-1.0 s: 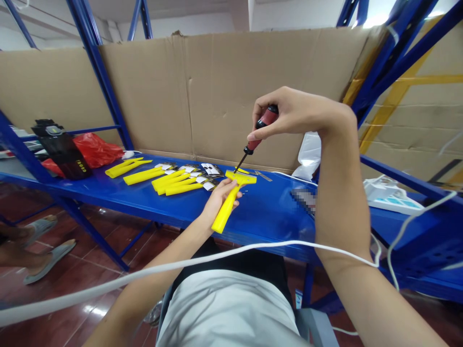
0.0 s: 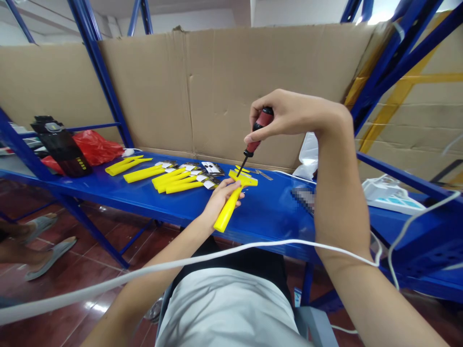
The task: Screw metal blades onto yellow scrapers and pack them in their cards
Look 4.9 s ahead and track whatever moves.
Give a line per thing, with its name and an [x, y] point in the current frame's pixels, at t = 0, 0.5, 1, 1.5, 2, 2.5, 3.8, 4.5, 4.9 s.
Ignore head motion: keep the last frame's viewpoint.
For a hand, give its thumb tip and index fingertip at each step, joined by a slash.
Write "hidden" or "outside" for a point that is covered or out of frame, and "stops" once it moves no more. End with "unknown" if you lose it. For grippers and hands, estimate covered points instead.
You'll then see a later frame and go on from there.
red and black screwdriver: [255, 141] [255, 141] [252, 143] [261, 148] [261, 149] [249, 149] [260, 146] stops
left hand: [244, 182]/[237, 181] [246, 183]/[237, 181] [247, 183]/[238, 181] [253, 186]/[243, 184] stops
right hand: [243, 144]/[258, 133] [244, 143]/[259, 133] [240, 149]/[256, 134] [243, 149]/[263, 139] [245, 157]/[257, 133] [243, 156]/[247, 143] [256, 154]/[257, 138] [259, 151]/[259, 136] [259, 157]/[260, 136]

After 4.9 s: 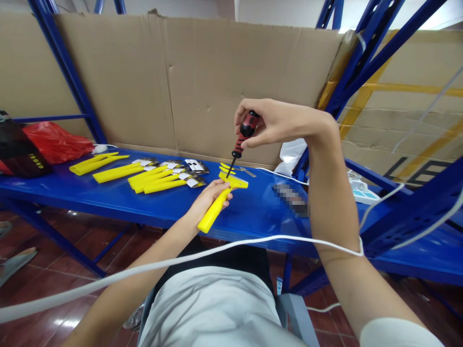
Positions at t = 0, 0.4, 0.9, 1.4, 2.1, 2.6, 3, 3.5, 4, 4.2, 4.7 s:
right hand: [239, 154]/[241, 133] [235, 149]/[237, 131] [236, 150]/[237, 132] [237, 152]/[238, 134] [231, 149]/[237, 132] [231, 148]/[237, 130] [241, 154]/[237, 137] [239, 153]/[235, 137] stops

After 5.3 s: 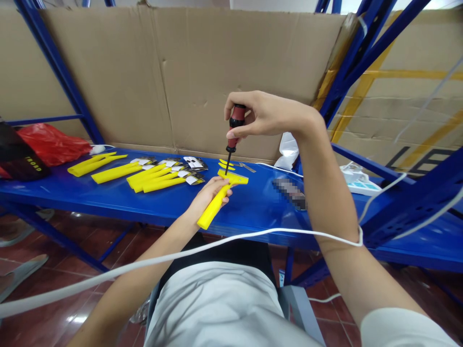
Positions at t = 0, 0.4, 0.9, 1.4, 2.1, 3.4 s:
red and black screwdriver: [233, 139] [235, 139] [235, 140] [238, 143] [242, 144] [273, 128]
right hand: [229, 144]/[230, 125] [234, 145]/[236, 129] [235, 148]/[234, 130] [235, 148]/[234, 137] [232, 151]/[245, 138] [275, 128]/[280, 137]

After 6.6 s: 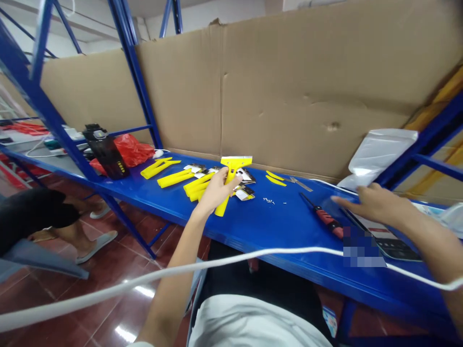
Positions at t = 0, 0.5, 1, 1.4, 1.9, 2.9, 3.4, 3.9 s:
yellow scraper: [229, 183] [231, 180] [228, 183] [237, 194] [255, 206] [250, 202] stops
black and white packaging card: [245, 175] [244, 172] [252, 167] [283, 178] [307, 227] [303, 230] [305, 237] [304, 240]
left hand: [245, 175]/[235, 179] [237, 164]/[240, 171] [236, 158]/[238, 169] [244, 177]/[249, 177] [265, 186]/[272, 187] [259, 180]/[276, 174] stops

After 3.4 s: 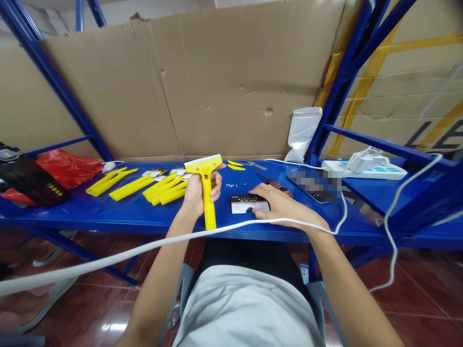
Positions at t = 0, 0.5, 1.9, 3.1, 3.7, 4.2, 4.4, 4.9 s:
yellow scraper: [207, 190] [207, 190] [197, 185] [216, 184] [220, 172] [224, 177] [226, 177] [231, 172]
black and white packaging card: [249, 204] [250, 207] [236, 201] [219, 202] [230, 188] [225, 195] [228, 190] [244, 176]
left hand: [211, 169]/[225, 159] [211, 169]/[224, 158] [193, 168]/[197, 154] [214, 167]/[213, 165] [215, 165]/[218, 161] [228, 175]/[223, 163] [230, 175]/[226, 168] [221, 164]/[225, 166]
right hand: [254, 210]/[244, 195] [261, 207]/[246, 193] [249, 200]/[251, 186] [239, 191]/[244, 193] [237, 191]/[245, 183] [229, 203]/[238, 191] [230, 197]/[235, 188] [237, 183]/[248, 176]

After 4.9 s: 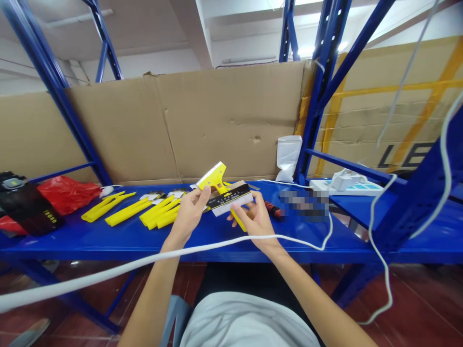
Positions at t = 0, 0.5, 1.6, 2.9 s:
yellow scraper: [226, 194] [236, 189] [236, 205] [234, 201]
black and white packaging card: [231, 199] [238, 193] [225, 182] [227, 183]
left hand: [216, 187]/[220, 189] [227, 200]/[219, 190] [216, 187]/[200, 180] [225, 195]/[216, 185]
right hand: [231, 204]/[241, 197] [237, 200]/[254, 179] [230, 211]/[235, 184] [228, 212]/[254, 181]

